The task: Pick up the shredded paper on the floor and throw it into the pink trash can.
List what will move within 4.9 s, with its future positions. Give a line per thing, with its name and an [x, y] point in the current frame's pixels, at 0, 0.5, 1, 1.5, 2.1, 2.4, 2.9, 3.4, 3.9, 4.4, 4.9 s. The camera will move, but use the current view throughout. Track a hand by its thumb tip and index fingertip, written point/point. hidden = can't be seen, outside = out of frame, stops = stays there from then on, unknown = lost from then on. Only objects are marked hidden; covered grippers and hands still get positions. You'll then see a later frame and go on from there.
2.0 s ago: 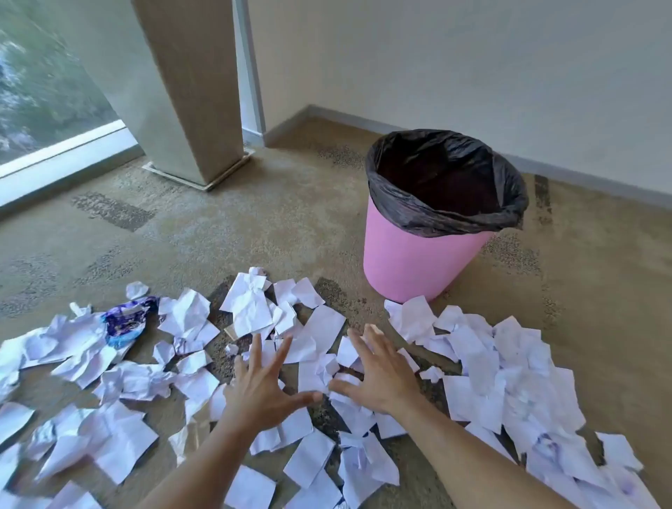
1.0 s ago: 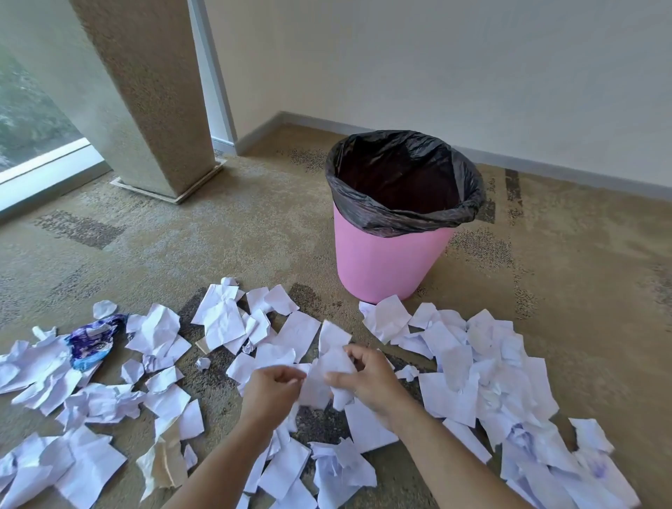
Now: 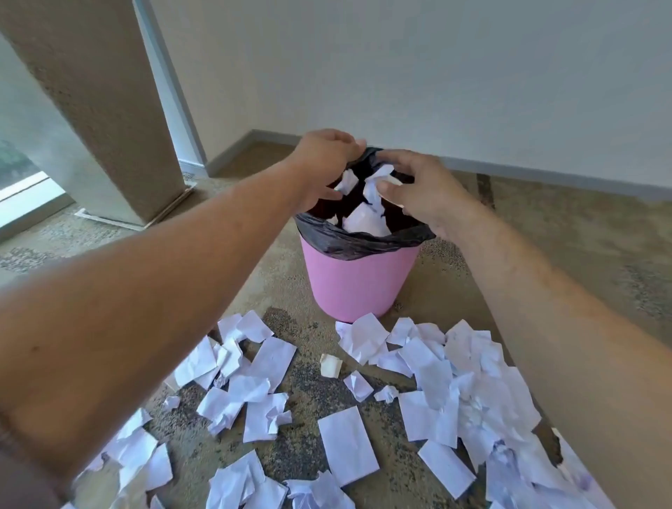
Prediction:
bunch of white paper scraps: [247, 487] [247, 487] [247, 487] outside [268, 483] [271, 455] [330, 253] hidden hidden hidden hidden
bunch of white paper scraps: [348, 446] [348, 446] [348, 446] [320, 475] [331, 451] [350, 429] [411, 241] hidden hidden hidden hidden
bunch of white paper scraps: [467, 404] [467, 404] [467, 404] [467, 404] [467, 404] [467, 404] [467, 404] [467, 404] [467, 404] [466, 424] [471, 429]
left hand: [367, 142]/[361, 148] [265, 279]/[261, 274] outside/[242, 456] outside/[280, 499] outside/[287, 464] [260, 463]/[274, 436] [332, 246]/[334, 231] [362, 154]/[345, 160] [467, 391]/[444, 331] [460, 459]/[469, 383] [454, 432]/[455, 415]
right hand: [379, 183]/[376, 158] [301, 319]/[302, 297] outside/[316, 439] outside/[298, 499] [342, 484]/[333, 467] [357, 449]/[353, 430] [424, 265]/[436, 247] [427, 204]/[439, 183] [496, 399]/[522, 375] [466, 459]/[482, 403] [498, 454]/[493, 451]

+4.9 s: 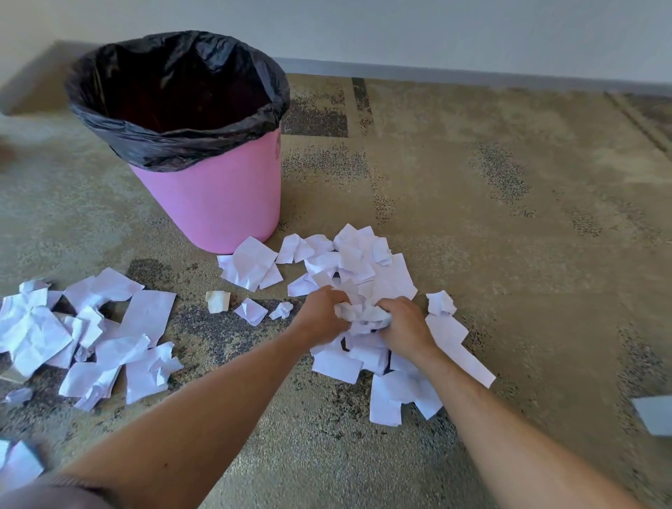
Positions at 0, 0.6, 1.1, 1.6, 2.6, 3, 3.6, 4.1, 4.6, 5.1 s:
bunch of white paper scraps: [362, 316] [331, 235] outside [202, 113] hidden hidden hidden hidden hidden hidden
bunch of white paper scraps: [320, 262] [320, 262] [320, 262] [320, 262] [320, 262] [336, 280] [341, 297] [302, 239] [165, 42] hidden
bunch of white paper scraps: [386, 279] [386, 279] [386, 279] [386, 279] [386, 279] [374, 293] [371, 320] [381, 252] [242, 21] hidden
left hand: [345, 323]/[346, 309] [303, 230]/[294, 220] outside [154, 40]/[145, 27] [336, 275]/[308, 231] [349, 301]/[344, 261] [328, 308]/[339, 305] [306, 235]/[296, 228] [161, 45]/[137, 28] [180, 46]/[167, 37]
right hand: [384, 328]/[378, 326] [371, 222]/[377, 215] [254, 20]/outside [244, 54]/[250, 33] [377, 278]/[404, 245] [351, 299]/[356, 255] [358, 316]/[358, 303] [378, 247]/[386, 235] [281, 26]/[277, 3] [286, 84]/[256, 46]

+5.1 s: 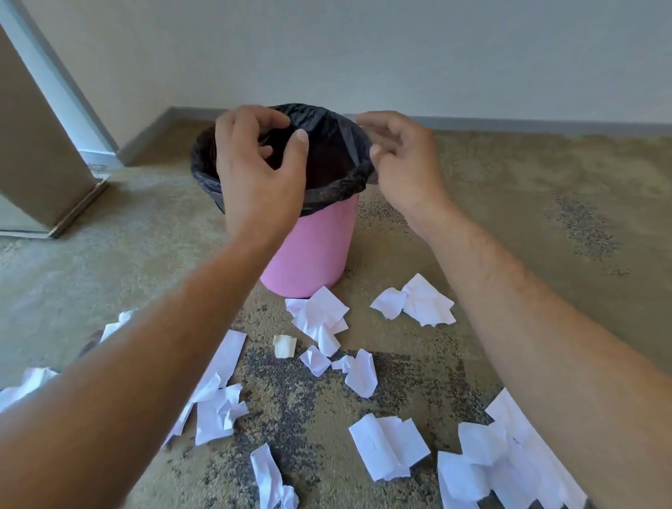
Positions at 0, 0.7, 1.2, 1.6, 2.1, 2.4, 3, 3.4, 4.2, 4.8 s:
bunch of white paper scraps: [318, 315] [321, 309] [352, 338] [358, 386] [371, 391] [382, 408] [387, 415] [418, 443] [407, 431] [348, 268]
bunch of white paper scraps: [491, 462] [491, 462] [491, 462] [491, 462] [491, 462] [491, 462] [478, 473] [459, 476] [492, 473] [456, 265]
left hand: [298, 130]/[287, 122] [348, 310]/[307, 291] [352, 336]/[346, 316] [353, 352]/[344, 338] [386, 398]/[368, 355] [384, 393]/[365, 359] [396, 427]/[370, 375] outside/[435, 403] [383, 435]/[385, 423] [355, 268]/[340, 262]
right hand: [377, 152]/[354, 121] [405, 314]/[428, 282] [388, 337]/[368, 308] [409, 387]/[387, 347] [396, 388]/[396, 354] [510, 384]/[520, 371] [453, 461]/[480, 416] outside/[451, 433] [466, 471]/[469, 446] [429, 269]/[433, 237]

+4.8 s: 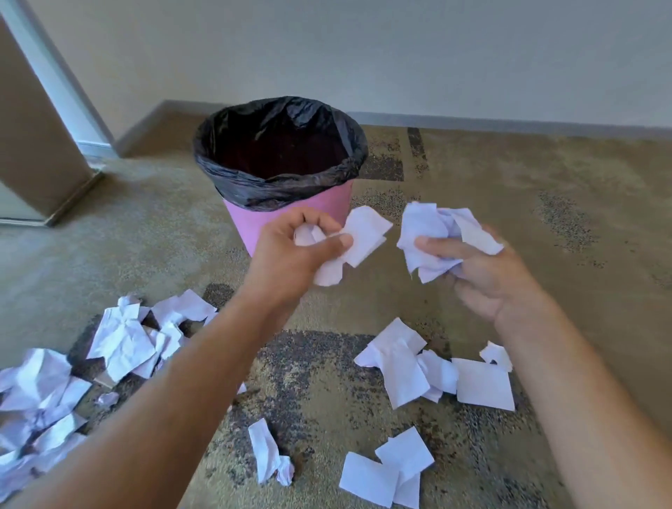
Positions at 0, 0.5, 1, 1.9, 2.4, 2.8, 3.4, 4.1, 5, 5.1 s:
bunch of white paper scraps: [344, 241] [269, 157] hidden hidden hidden hidden hidden hidden hidden hidden
bunch of white paper scraps: [441, 239] [315, 145] hidden hidden hidden hidden hidden hidden hidden hidden
bunch of white paper scraps: [395, 359] [395, 359] [395, 359] [414, 370] [396, 384] [372, 331] [264, 127] hidden hidden hidden
bunch of white paper scraps: [485, 382] [485, 382] [485, 382] [459, 394] [441, 413] [456, 364] [348, 106] hidden hidden hidden
bunch of white paper scraps: [388, 470] [388, 470] [388, 470] [388, 470] [388, 470] [388, 470] [388, 470] [388, 470] [395, 485] [390, 492]
left hand: [351, 243]/[337, 237] [253, 100]/[258, 107] [370, 210]/[366, 210] [433, 394]/[422, 339] [401, 383]/[398, 359] [385, 334]/[374, 314] [270, 108]/[258, 114] [330, 229]/[317, 216] [399, 492]/[401, 446] [395, 486]/[394, 459]
right hand: [418, 246]/[421, 218] [316, 121]/[313, 116] [396, 219]/[393, 202] [432, 387]/[449, 348] [452, 407]/[444, 391] [469, 372]/[474, 349] [369, 128]/[374, 86] [396, 245]/[392, 228] [415, 404]/[410, 375] [419, 405]/[417, 395]

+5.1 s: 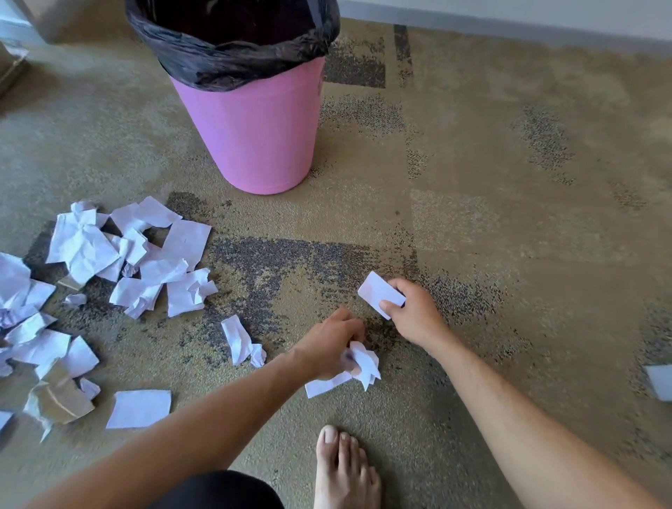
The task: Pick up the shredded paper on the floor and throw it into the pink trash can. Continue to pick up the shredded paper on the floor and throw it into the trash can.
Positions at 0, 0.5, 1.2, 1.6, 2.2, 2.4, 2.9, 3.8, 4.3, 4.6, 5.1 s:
bunch of white paper scraps: [352, 367] [334, 340] [246, 110] [209, 1] hidden hidden hidden hidden hidden hidden hidden
small white paper scrap: [380, 294] [362, 312] [322, 86] outside hidden hidden hidden hidden hidden hidden hidden
bunch of white and beige paper scraps: [58, 399] [58, 399] [58, 399] [58, 399] [58, 399] [58, 399] [58, 399] [80, 347] [75, 313] [48, 238] outside
bunch of white paper scraps: [181, 285] [181, 285] [181, 285] [181, 285] [181, 285] [181, 285] [181, 285] [160, 286] [147, 273] [91, 210] outside
left hand: [357, 365]/[357, 344] [343, 339]/[330, 325] [260, 121]/[245, 111] outside [145, 287]/[117, 278] [178, 370]/[149, 351] [119, 379]/[110, 401] [102, 345]/[82, 336] [92, 307]/[83, 307] [41, 229]/[11, 226] outside
right hand: [383, 301]/[382, 293] [360, 317]/[354, 320] [321, 115]/[313, 120] outside [177, 303]/[193, 250] [223, 381]/[200, 312] [217, 326]/[208, 321] [175, 296]/[157, 285] [155, 287]/[149, 271] [103, 228]/[97, 203] outside

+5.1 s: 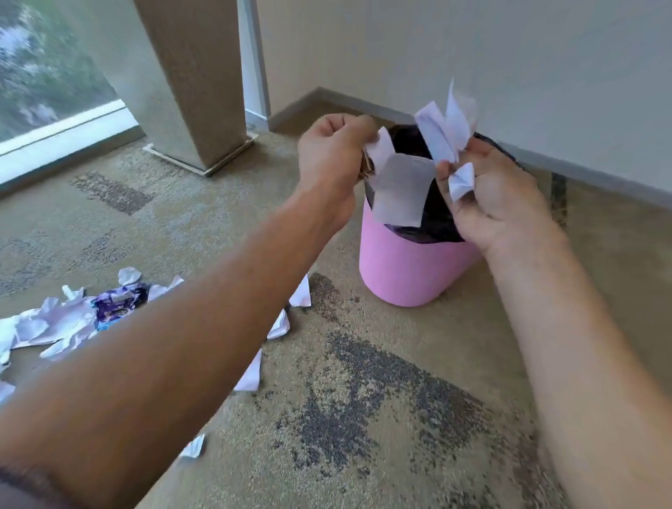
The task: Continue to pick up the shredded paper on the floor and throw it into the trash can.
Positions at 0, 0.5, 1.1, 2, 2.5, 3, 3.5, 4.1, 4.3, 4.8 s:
bunch of white and beige paper scraps: [391, 178] [420, 190] hidden hidden hidden hidden hidden hidden hidden hidden
bunch of white paper scraps: [448, 136] [460, 167] hidden hidden hidden hidden hidden hidden hidden hidden
bunch of white paper scraps: hidden hidden hidden [173, 359] [177, 350] [172, 352] [183, 361] [272, 212] [345, 152] [380, 171]
bunch of white paper scraps: hidden hidden hidden [230, 337] [230, 345] [224, 350] [252, 347] [330, 193] [409, 139] hidden
left hand: [373, 147]/[362, 139] [440, 92]/[415, 125] [261, 181]/[267, 191] [216, 368]/[181, 329] [208, 367]/[192, 328] [159, 369]/[171, 349] [190, 359]/[184, 343] [290, 219]/[275, 200] [355, 160]/[349, 139] [384, 115]/[380, 111]
right hand: [444, 158]/[445, 137] [465, 151]/[460, 157] [370, 182]/[365, 170] [215, 358]/[227, 317] [227, 389]/[212, 345] [228, 362]/[222, 350] [247, 350]/[246, 341] [323, 209]/[332, 194] [406, 156]/[422, 145] [462, 139]/[451, 132]

